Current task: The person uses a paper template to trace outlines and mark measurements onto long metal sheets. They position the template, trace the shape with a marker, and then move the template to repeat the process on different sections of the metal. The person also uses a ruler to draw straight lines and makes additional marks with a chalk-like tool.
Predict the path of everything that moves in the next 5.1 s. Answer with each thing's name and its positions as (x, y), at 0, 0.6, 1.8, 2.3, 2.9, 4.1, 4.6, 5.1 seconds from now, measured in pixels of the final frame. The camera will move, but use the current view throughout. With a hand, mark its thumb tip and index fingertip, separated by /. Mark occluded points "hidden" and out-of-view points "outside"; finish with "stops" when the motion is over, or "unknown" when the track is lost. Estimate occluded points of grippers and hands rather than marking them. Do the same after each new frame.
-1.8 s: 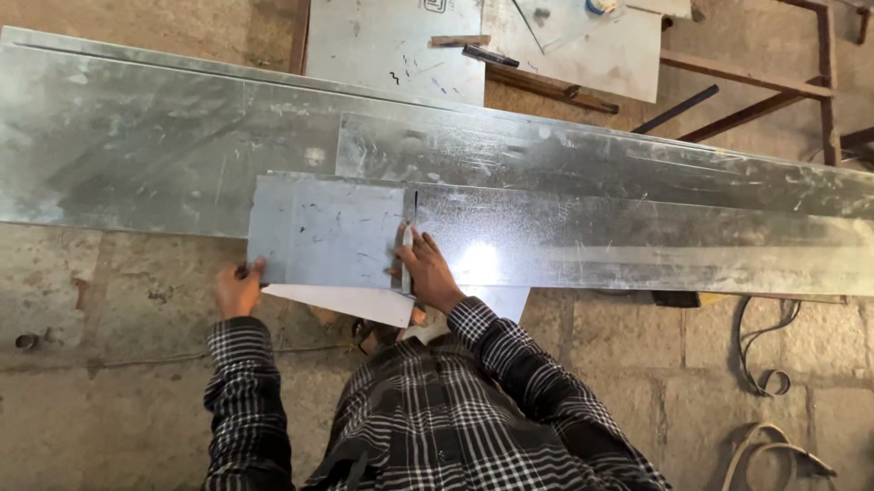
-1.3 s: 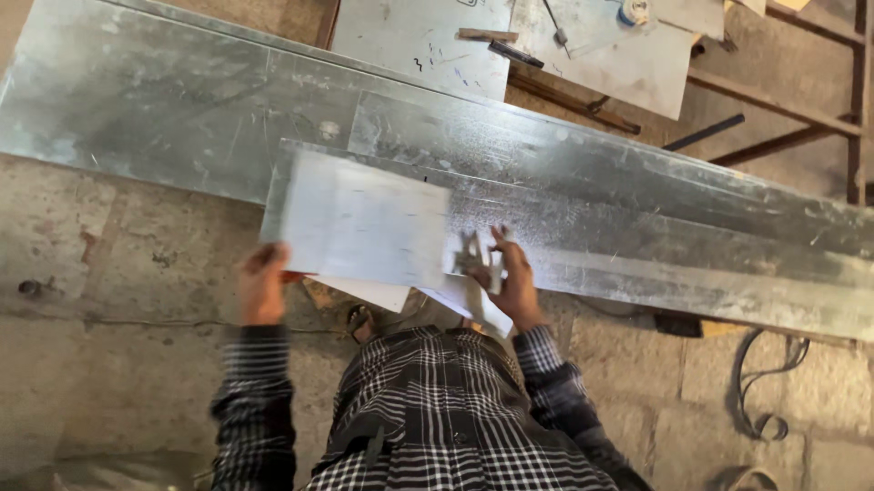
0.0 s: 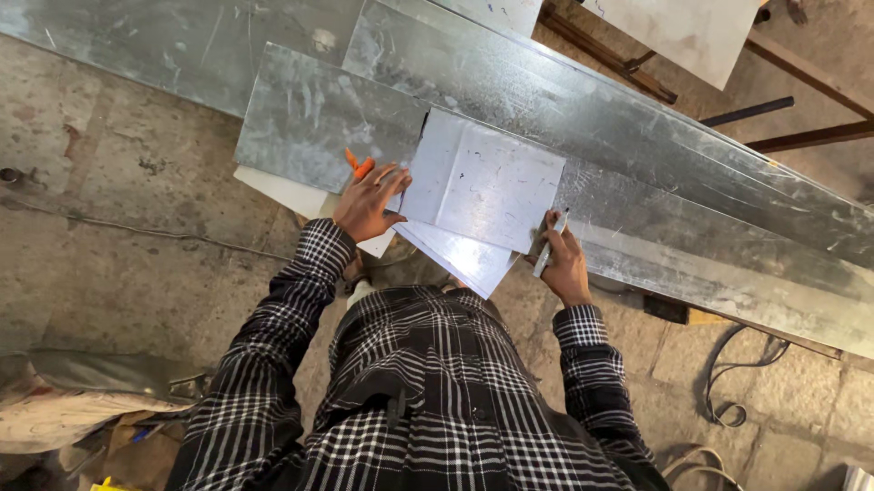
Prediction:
small rectangular sheet-metal template: (482, 180) (483, 179) (458, 170) (458, 170) (458, 170) (458, 170) (432, 177) (488, 189)
grey marker with black tip: (550, 243) (553, 242) (565, 173) (550, 234) (545, 241) (466, 248) (514, 239) (546, 251)
left hand: (404, 221)/(404, 170) (405, 221)/(395, 160) (467, 225)/(483, 179) (468, 223)/(483, 178) (469, 222)/(483, 178) (179, 132)/(101, 128) (430, 188)/(424, 150) (404, 228)/(412, 164)
right hand: (526, 261)/(543, 234) (528, 257)/(548, 217) (553, 165)/(555, 163) (541, 231)/(543, 223) (535, 232)/(541, 227) (469, 232)/(471, 225) (485, 253)/(507, 222) (513, 268)/(541, 241)

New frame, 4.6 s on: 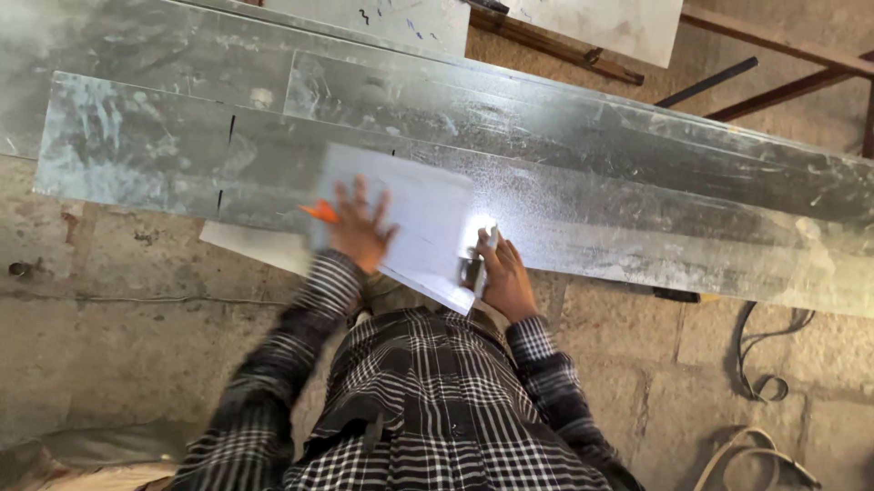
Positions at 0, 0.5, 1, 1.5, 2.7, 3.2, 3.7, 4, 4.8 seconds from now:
small rectangular sheet-metal template: (392, 215) (446, 219) (452, 209) (452, 200) (452, 200) (458, 200) (437, 197) stops
grey marker with black tip: (485, 262) (520, 267) (530, 260) (534, 251) (533, 254) (537, 254) (561, 201) (532, 186) (529, 245)
left hand: (396, 225)/(384, 190) (377, 269)/(372, 206) (384, 262)/(378, 198) (388, 252)/(372, 186) (381, 257)/(374, 199) (386, 253)/(371, 190) (444, 251)/(448, 200) (446, 247)/(455, 201) (446, 245)/(455, 201)
right hand: (459, 280)/(475, 246) (491, 290)/(513, 259) (516, 270)/(524, 246) (514, 269)/(526, 224) (513, 269)/(525, 244) (514, 268)/(525, 229) (553, 185)/(544, 187) (523, 179)/(525, 176) (519, 238)/(520, 234)

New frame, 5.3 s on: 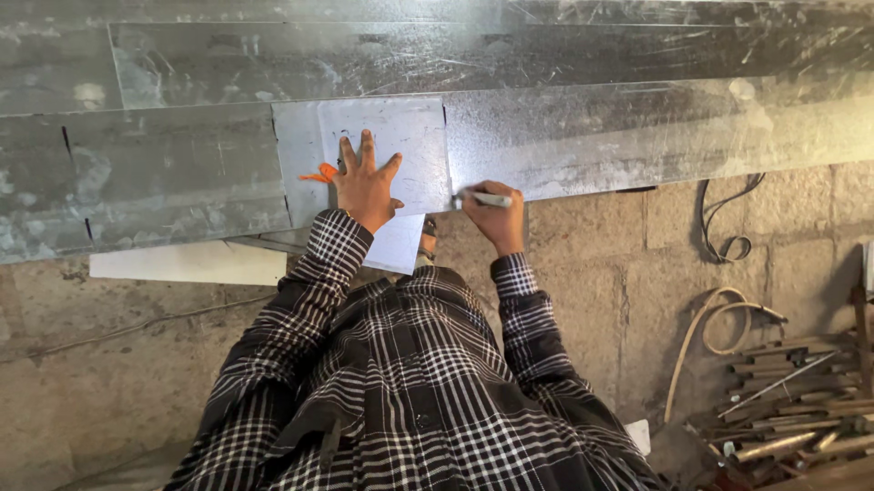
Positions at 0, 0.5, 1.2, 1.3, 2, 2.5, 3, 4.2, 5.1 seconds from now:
small rectangular sheet-metal template: (363, 160) (363, 160) (422, 173) (415, 177) (419, 156) (420, 158) (376, 164) (376, 164) (387, 180)
grey marker with black tip: (485, 199) (501, 195) (508, 211) (507, 211) (513, 196) (515, 195) (499, 137) (495, 201) (511, 214)
left hand: (398, 208)/(397, 157) (380, 218)/(369, 168) (363, 245)/(347, 179) (346, 244)/(329, 182) (358, 230)/(335, 175) (353, 232)/(333, 181) (406, 218)/(403, 159) (418, 214)/(418, 162) (340, 225)/(352, 230)
right hand: (467, 196)/(471, 191) (484, 195)/(493, 167) (496, 225)/(496, 202) (497, 228)/(496, 203) (500, 211)/(502, 188) (497, 216)/(502, 186) (490, 132)/(491, 128) (483, 197)/(485, 185) (493, 232)/(500, 204)

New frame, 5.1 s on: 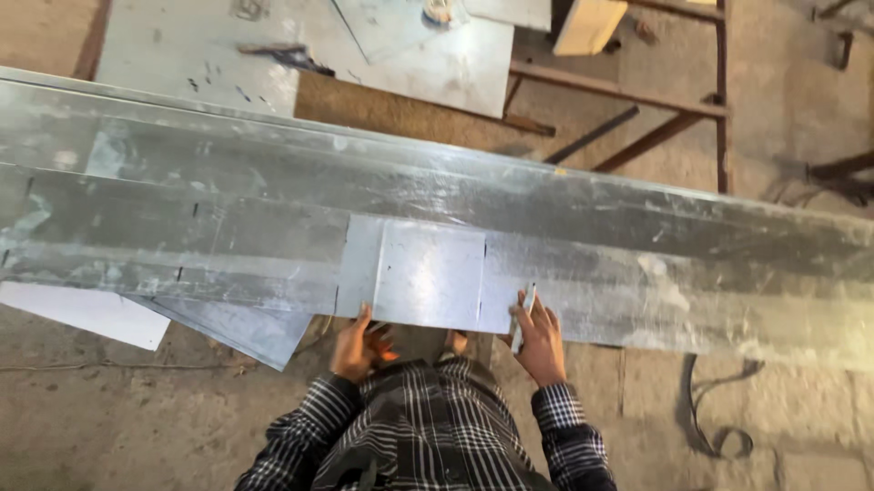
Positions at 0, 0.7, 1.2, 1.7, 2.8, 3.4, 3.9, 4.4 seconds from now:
small rectangular sheet-metal template: (412, 273) (302, 252) (304, 249) (432, 261) (436, 255) (435, 254) (394, 235) (394, 235)
grey marker with black tip: (523, 319) (448, 295) (437, 294) (506, 304) (527, 298) (528, 295) (516, 277) (446, 191)
left hand: (365, 308)/(374, 314) (206, 305)/(184, 333) (296, 260)/(274, 231) (416, 320)/(423, 272) (382, 306)/(391, 263) (388, 301)/(399, 261) (375, 257)/(368, 233) (306, 64)/(294, 58)
right hand: (505, 333)/(514, 309) (431, 309)/(437, 282) (418, 316)/(425, 287) (491, 320)/(495, 295) (508, 313)/(518, 276) (511, 311)/(522, 278) (496, 288)/(511, 265) (431, 225)/(442, 181)

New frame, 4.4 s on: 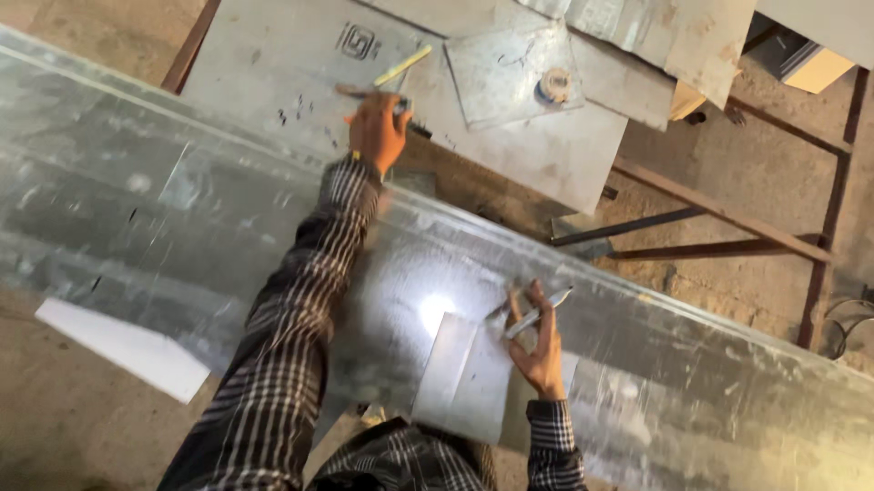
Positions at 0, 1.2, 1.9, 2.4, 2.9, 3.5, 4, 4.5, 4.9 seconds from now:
grey marker with black tip: (538, 312) (477, 246) (411, 238) (349, 158) (324, 127) stops
mint green marker: (403, 65) (394, 137) (365, 222) (302, 230) (427, 244) (581, 405) (600, 462) outside outside
left hand: (406, 112)/(395, 102) (406, 138)/(414, 154) (399, 219)/(405, 198) (318, 234)/(312, 215) (405, 295)/(411, 305) (525, 438)/(518, 418) (563, 470)/(576, 450) outside outside/(604, 468)
right hand: (508, 334)/(532, 292) (480, 262)/(483, 243) (426, 253)/(423, 239) (357, 166)/(363, 159) (451, 239)/(415, 253) (606, 433)/(573, 420) (617, 477)/(628, 452) outside outside

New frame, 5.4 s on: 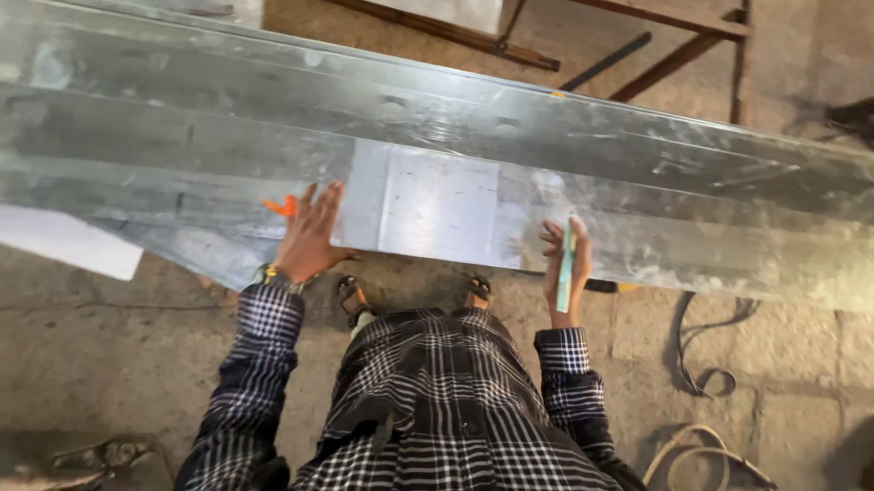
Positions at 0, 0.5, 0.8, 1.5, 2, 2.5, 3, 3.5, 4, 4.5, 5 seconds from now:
small rectangular sheet-metal template: (418, 200) (421, 196) (413, 196) (410, 198) (406, 186) (406, 186) (406, 186) (406, 186) (406, 186) (406, 186) (455, 232)
mint green marker: (565, 265) (505, 265) (503, 266) (510, 267) (514, 261) (518, 181) (518, 179) (515, 243) (508, 243) (541, 253) (529, 273)
left hand: (358, 257)/(337, 186) (352, 245)/(349, 192) (354, 251)/(348, 199) (353, 250)/(344, 197) (358, 252)/(350, 195) (432, 236)/(440, 187) (429, 232)/(437, 187) (432, 233)/(438, 187) (431, 233)/(437, 185) (416, 230)/(409, 177) (460, 271)/(457, 221)
right hand: (581, 238)/(568, 224) (492, 265)/(496, 240) (492, 262)/(495, 227) (492, 265)/(501, 229) (496, 253)/(505, 228) (502, 173)/(505, 168) (497, 175)/(501, 174) (495, 232)/(499, 226) (491, 233)/(495, 227) (533, 241)/(532, 226) (509, 286)/(515, 258)

